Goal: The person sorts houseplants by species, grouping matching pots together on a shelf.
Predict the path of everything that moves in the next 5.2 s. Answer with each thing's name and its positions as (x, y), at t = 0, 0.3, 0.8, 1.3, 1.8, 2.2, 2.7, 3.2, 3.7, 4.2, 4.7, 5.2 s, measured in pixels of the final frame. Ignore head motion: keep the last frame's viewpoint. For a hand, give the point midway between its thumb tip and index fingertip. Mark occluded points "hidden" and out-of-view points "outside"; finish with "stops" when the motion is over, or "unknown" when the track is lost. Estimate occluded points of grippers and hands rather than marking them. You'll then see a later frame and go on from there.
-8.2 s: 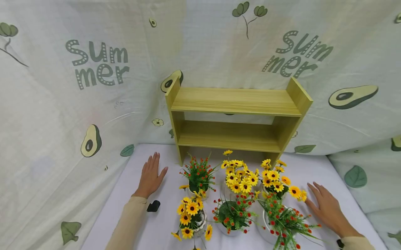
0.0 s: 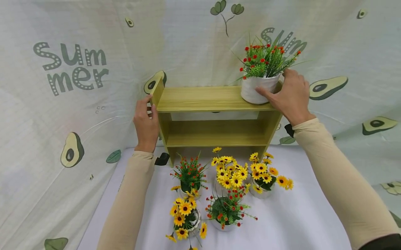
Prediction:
small sunflowers in ribbed white pot: (264, 178) (264, 178) (264, 178) (264, 178) (264, 178) (264, 178) (263, 178) (262, 178) (263, 178) (270, 177) (270, 160) (256, 140)
right hand: (273, 78) (288, 93) (305, 143) (303, 179) (276, 191) (270, 190) (268, 187) (269, 189) (272, 187) (278, 184) (275, 166) (261, 144)

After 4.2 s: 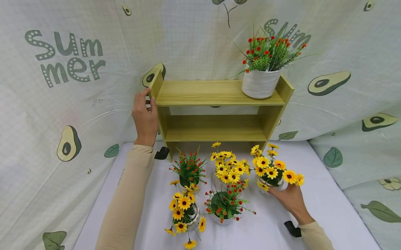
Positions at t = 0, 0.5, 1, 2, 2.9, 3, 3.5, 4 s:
small sunflowers in ribbed white pot: (271, 173) (272, 157) (258, 136) (247, 120) stops
right hand: (277, 180) (275, 162) (261, 139) (248, 123) (246, 130) (249, 131) (264, 172) (244, 205)

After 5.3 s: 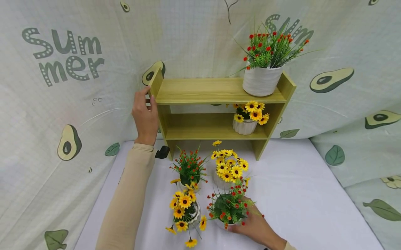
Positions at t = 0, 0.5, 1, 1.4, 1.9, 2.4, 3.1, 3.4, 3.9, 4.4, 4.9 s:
red-flowered plant in smooth round white pot: (229, 208) (243, 195) (232, 137) (222, 84) (216, 70) (215, 66) stops
right hand: (233, 214) (251, 207) unknown

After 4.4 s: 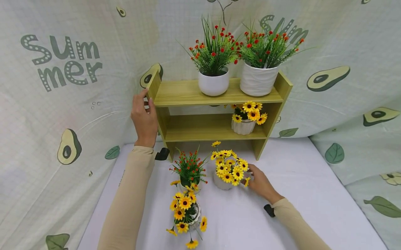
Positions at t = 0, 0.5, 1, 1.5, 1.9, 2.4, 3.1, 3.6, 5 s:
dense yellow daisies in ribbed white pot: (227, 170) (228, 170) (228, 171) (227, 171) (226, 172) (225, 160) (214, 133) (212, 123) (212, 119)
right hand: (246, 174) (231, 180) (230, 177) (233, 175) (232, 174) (231, 159) (218, 134) (219, 125) (219, 133)

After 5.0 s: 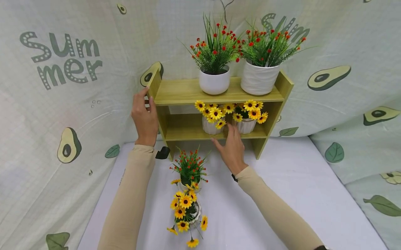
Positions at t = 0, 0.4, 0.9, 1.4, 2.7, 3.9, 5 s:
sprawling sunflowers in scalloped white pot: (186, 209) (186, 209) (186, 209) (186, 209) (197, 208) (190, 141) (181, 125)
right hand: (220, 132) (212, 177) (197, 215) (189, 216) (199, 209) (193, 142) (183, 125)

